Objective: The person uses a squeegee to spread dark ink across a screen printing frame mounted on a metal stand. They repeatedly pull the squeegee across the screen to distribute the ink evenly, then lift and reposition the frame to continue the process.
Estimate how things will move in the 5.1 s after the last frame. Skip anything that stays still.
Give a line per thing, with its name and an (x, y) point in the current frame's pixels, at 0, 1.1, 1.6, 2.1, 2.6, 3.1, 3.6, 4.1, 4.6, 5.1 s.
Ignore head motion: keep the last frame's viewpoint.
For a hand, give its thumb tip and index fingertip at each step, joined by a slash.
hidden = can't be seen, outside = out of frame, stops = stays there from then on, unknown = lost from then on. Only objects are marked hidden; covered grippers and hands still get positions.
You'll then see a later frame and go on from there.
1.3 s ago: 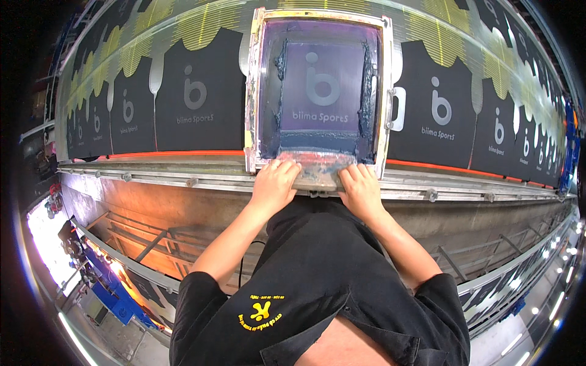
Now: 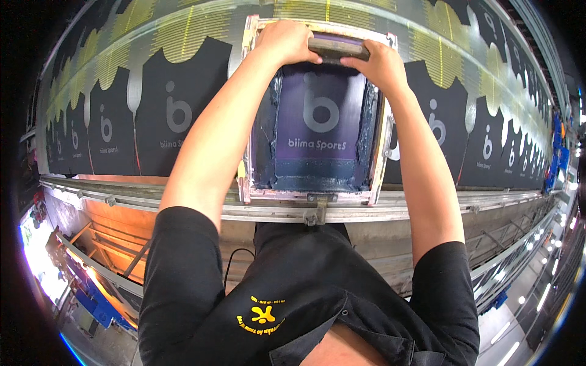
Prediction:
ink-stained wooden squeegee: (331, 49) (331, 112) (331, 90) (294, 181) (188, 181) (185, 61) (186, 90) (187, 189) (185, 53) (180, 159)
screen printing frame with purple mesh: (317, 112) (317, 112) (322, 113) (292, 112) (188, 110) stops
left hand: (318, 65)/(301, 50) (319, 123)/(306, 104) (310, 101)/(308, 87) (265, 191)/(274, 172) (170, 187)/(177, 169) (172, 71)/(174, 63) (174, 101)/(167, 96) (173, 197)/(173, 179) (170, 76)/(166, 65) (170, 159)/(165, 152)
right hand: (341, 65)/(367, 59) (413, 119)/(413, 120) (407, 112)/(406, 110) (395, 97)/(395, 92) (265, 101)/(271, 95) (254, 94)/(267, 90) (194, 100)/(209, 84) (207, 201)/(200, 185) (194, 67)/(211, 50) (194, 163)/(198, 151)

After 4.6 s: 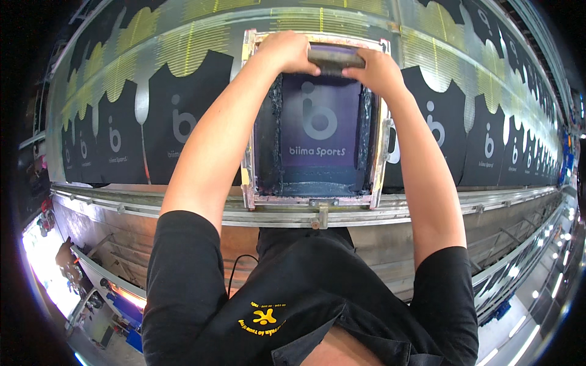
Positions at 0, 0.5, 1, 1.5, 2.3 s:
ink-stained wooden squeegee: (330, 58) (320, 170) (326, 93) (315, 161) (327, 59)
left hand: (312, 78)/(298, 64) (305, 170)/(294, 162) (312, 107)/(298, 96) (312, 172)/(289, 157) (315, 70)/(308, 56)
right hand: (343, 76)/(356, 63) (337, 174)/(347, 162) (336, 105)/(354, 93) (325, 171)/(344, 159) (395, 113)/(391, 115)

